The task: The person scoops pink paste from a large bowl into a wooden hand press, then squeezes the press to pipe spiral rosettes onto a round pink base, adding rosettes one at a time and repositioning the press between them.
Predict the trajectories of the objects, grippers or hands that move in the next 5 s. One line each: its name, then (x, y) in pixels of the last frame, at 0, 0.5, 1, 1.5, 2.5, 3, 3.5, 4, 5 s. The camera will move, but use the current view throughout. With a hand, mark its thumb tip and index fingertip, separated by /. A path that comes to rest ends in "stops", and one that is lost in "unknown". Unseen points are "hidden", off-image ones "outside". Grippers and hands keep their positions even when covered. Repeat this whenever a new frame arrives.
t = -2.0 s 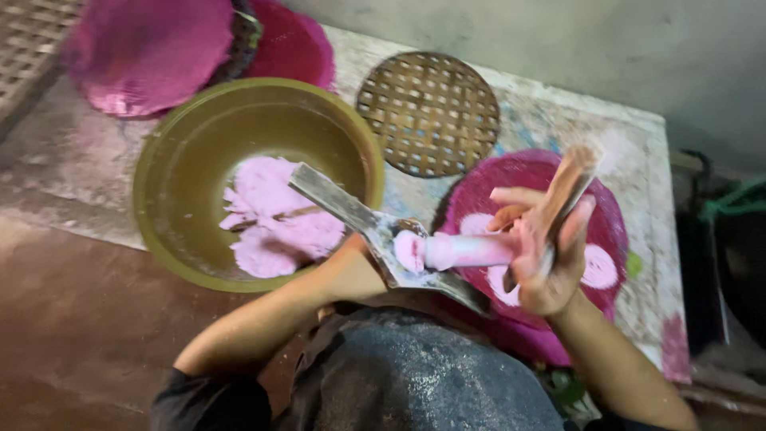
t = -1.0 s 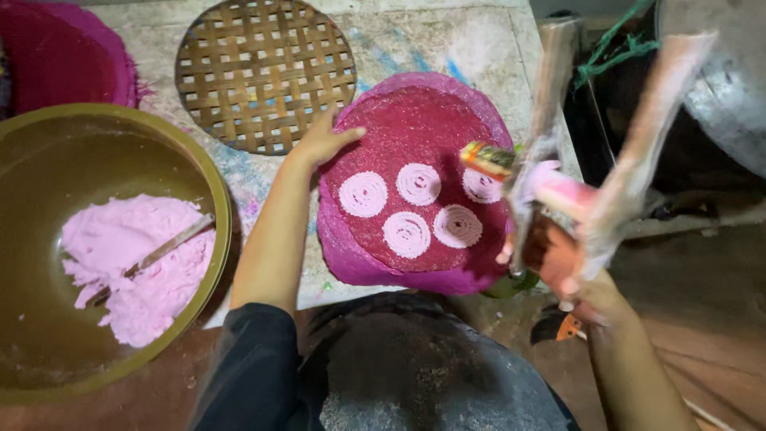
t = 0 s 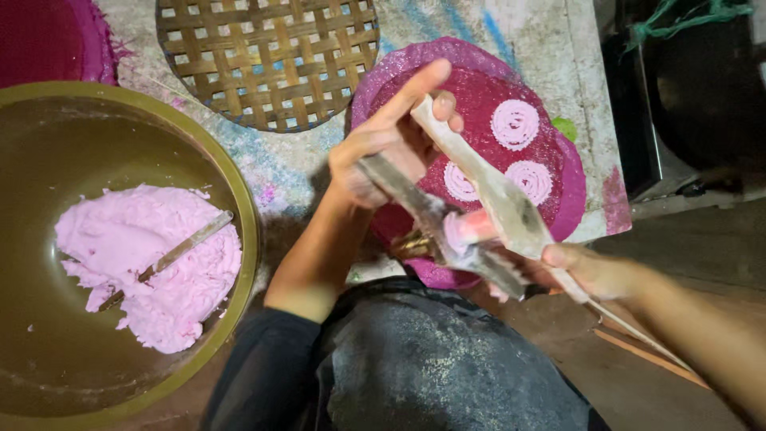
wooden hand press: (481, 218) (444, 175) (453, 175) (447, 178) (433, 153) (481, 151) (488, 150) (560, 142) (422, 166)
pink paste rosette: hidden hidden (395, 195) (395, 195) (395, 195) (395, 195) (397, 197) (315, 196) hidden
left hand: (380, 139)/(440, 82) (337, 84)/(355, 79) (319, 69)/(348, 68) (308, 73)/(340, 71) (300, 33)/(334, 37) (370, 36)/(406, 37) (413, 156)/(420, 123) (314, 212)/(318, 179) (291, 64)/(325, 86)
right hand: (547, 250)/(478, 255) (494, 205)/(491, 235) (515, 205)/(491, 243) (503, 208)/(494, 245) (479, 190)/(475, 225) (530, 184)/(514, 216) (530, 193)/(498, 199) (614, 206)/(527, 174) (465, 181)/(479, 221)

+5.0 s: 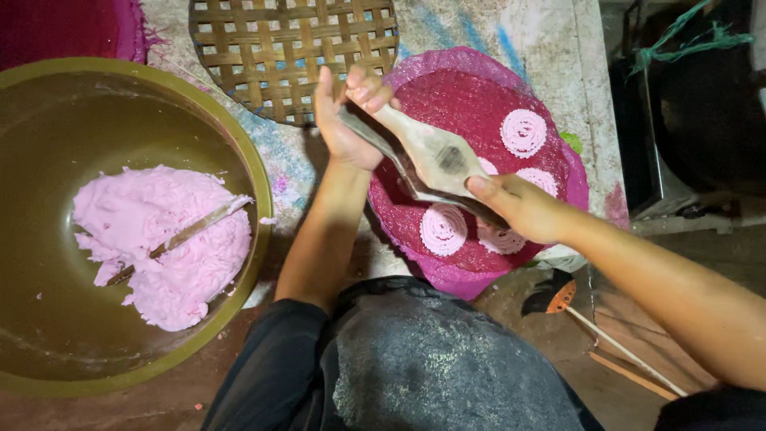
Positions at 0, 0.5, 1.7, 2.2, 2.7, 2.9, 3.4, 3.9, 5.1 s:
wooden hand press: (436, 162) (457, 154) (461, 129) (473, 147) (469, 127) (466, 118) (500, 136) (484, 152) (483, 88)
left hand: (321, 57)/(351, 79) (315, 57)/(352, 79) (337, 28)/(370, 45) (359, 48)/(383, 65) (428, 127)/(442, 112) (429, 135)/(438, 101) (387, 155)/(391, 150) (381, 67)/(428, 62) outside
right hand: (474, 180)/(485, 221) (503, 175)/(508, 224) (503, 153)/(510, 195) (514, 165)/(521, 214) (510, 153)/(503, 183) (499, 143)/(494, 174) (540, 175)/(493, 185) (528, 174)/(503, 209) (527, 111)/(522, 148)

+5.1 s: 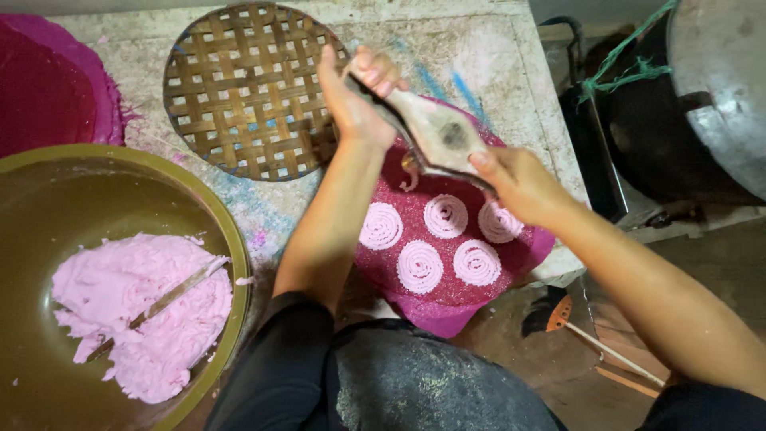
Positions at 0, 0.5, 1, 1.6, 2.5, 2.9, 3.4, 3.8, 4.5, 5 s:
wooden hand press: (436, 138) (432, 134) (432, 128) (430, 125) (480, 173) (487, 160) (542, 210) (577, 244) (579, 252) (582, 252)
left hand: (322, 38)/(363, 57) (316, 33)/(353, 54) (321, 26)/(353, 51) (326, 18)/(358, 47) (419, 150)/(433, 143) (444, 172)/(444, 135) (443, 178)/(464, 183) (448, 177)/(445, 173) (396, 173)/(421, 160) (405, 173)/(428, 158)
right hand: (478, 155)/(482, 185) (471, 151)/(474, 178) (465, 143)/(466, 161) (463, 142)/(465, 154) (517, 193)/(512, 222) (507, 175)/(491, 191) (560, 242)/(521, 235) (592, 278)/(545, 270) (591, 287)/(550, 276) (591, 287)/(551, 277)

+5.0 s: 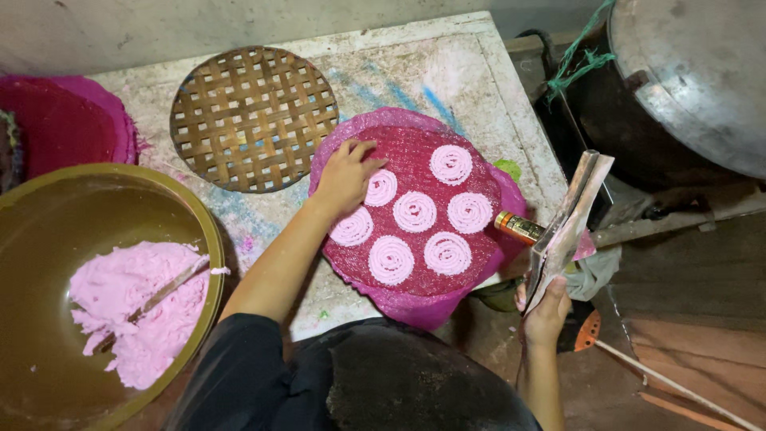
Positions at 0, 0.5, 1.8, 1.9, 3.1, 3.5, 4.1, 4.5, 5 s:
wooden hand press: (558, 239) (438, 256) (116, 307) (116, 302) outside outside outside outside outside
flat spatula stick: (162, 295) (162, 295) (162, 295) (162, 295) (173, 293) (193, 281) (139, 257) (158, 117) (231, 187)
round tray with pink mesh cloth: (415, 213) (408, 185) stops
left hand: (374, 175)/(395, 160) (423, 262)/(440, 228) (128, 352)/(140, 336) (133, 347)/(137, 332) (27, 361)/outside (42, 370)/outside (20, 368)/outside (43, 386)/outside (50, 396)/(4, 396)
right hand: (569, 274)/(532, 269) (469, 300)/(471, 268) (237, 250)/(239, 208) (255, 254)/(257, 216) (190, 287)/(186, 278) (189, 289)/(186, 266) (146, 262)/(122, 245) (159, 134)/(168, 133) (120, 213)/(129, 220)

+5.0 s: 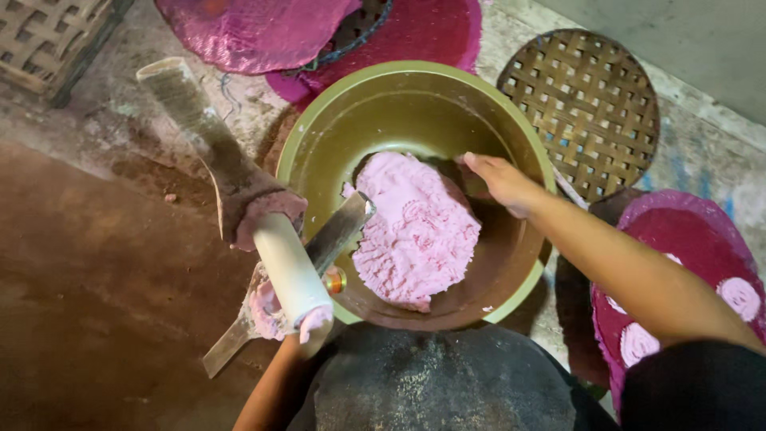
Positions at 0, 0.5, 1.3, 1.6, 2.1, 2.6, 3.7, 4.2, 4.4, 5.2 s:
wooden hand press: (278, 266) (278, 259) (299, 264) (291, 250) (296, 241) (291, 215) (287, 188) (295, 188) (291, 187) (297, 171)
flat spatula stick: (567, 189) (567, 189) (567, 189) (567, 189) (567, 189) (567, 189) (567, 189) (567, 189) (567, 189) (432, 188)
lump of pink paste: (412, 230) (408, 249) (414, 239) (401, 230) (380, 243) (390, 224) (394, 239) (399, 237) (398, 259) (398, 259)
left hand: (346, 275)/(327, 254) (347, 265)/(328, 245) (354, 270)/(337, 247) (357, 254)/(341, 233) (346, 242)/(327, 219) (334, 237)/(316, 216) (318, 222)/(323, 208) (324, 224)/(322, 212) (320, 218)/(316, 213) (324, 202)/(318, 201)
right hand: (462, 146)/(445, 148) (402, 269)/(383, 240) (366, 272)/(354, 234) (385, 214)/(382, 173) (385, 274)/(392, 253) (368, 250)/(356, 215) (386, 248)/(395, 246) (347, 275)/(324, 238) (429, 206)/(418, 167) (476, 214)/(457, 186)

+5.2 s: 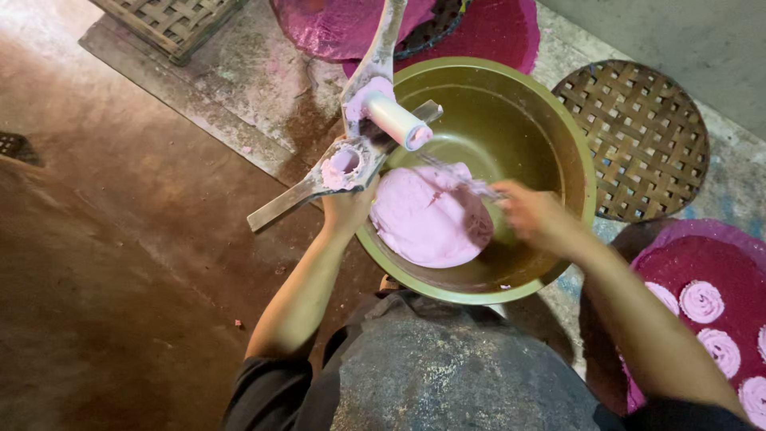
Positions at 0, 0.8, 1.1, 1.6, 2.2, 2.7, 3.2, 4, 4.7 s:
wooden hand press: (359, 138) (389, 144) (425, 171) (429, 186) (392, 133) (417, 148) (430, 165) (427, 97) (579, 221)
flat spatula stick: (473, 183) (494, 242) (492, 178) (506, 205) (497, 160) (491, 173) (489, 190) (473, 152) (410, 194)
left hand: (376, 169)/(372, 167) (403, 162)/(390, 126) (434, 183)/(424, 137) (433, 203)/(438, 172) (405, 151)/(401, 118) (421, 161)/(411, 118) (432, 178)/(445, 133) (433, 125)/(421, 72) (512, 272)/(520, 271)
right hand: (511, 210)/(497, 181) (529, 259)/(507, 248) (527, 200)/(517, 193) (481, 221)/(476, 205) (560, 206)/(546, 185) (521, 204)/(512, 180) (460, 195)/(460, 178) (482, 182)/(481, 152) (720, 222)/(668, 122)

